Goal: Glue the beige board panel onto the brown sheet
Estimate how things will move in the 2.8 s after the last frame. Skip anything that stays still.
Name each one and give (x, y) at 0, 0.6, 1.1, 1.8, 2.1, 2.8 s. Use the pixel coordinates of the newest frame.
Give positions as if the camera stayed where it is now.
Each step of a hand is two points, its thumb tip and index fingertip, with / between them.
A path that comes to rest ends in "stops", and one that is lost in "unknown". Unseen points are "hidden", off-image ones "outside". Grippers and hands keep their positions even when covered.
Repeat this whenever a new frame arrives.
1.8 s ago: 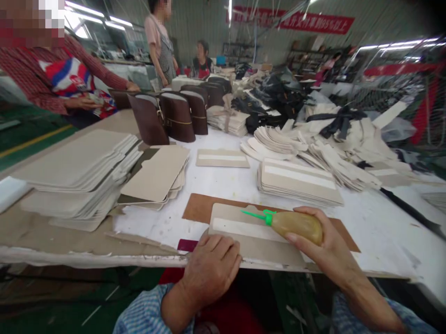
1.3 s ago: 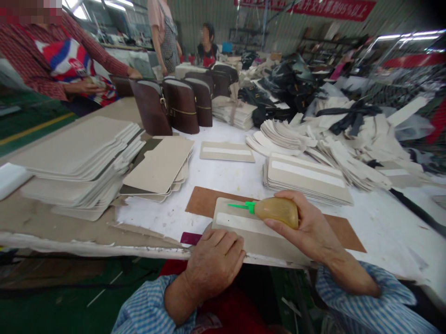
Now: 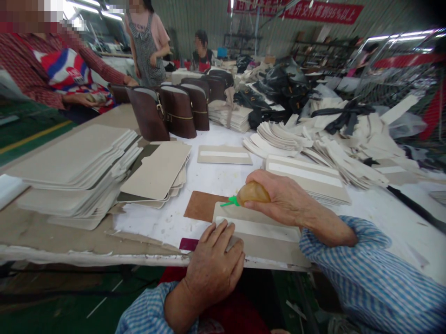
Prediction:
amber glue bottle with green nozzle: (252, 194) (258, 192) (252, 191) (268, 191) (276, 193) (309, 200)
right hand: (245, 201)/(248, 189) (252, 200)/(255, 188) (246, 200)/(249, 188) (261, 199)/(264, 188) (269, 200)/(272, 190) (300, 206)/(304, 200)

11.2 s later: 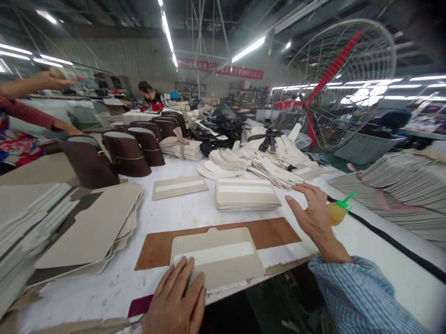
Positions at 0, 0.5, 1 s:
right hand: (288, 196)/(292, 189) (290, 169)/(289, 170) (282, 172)/(281, 172)

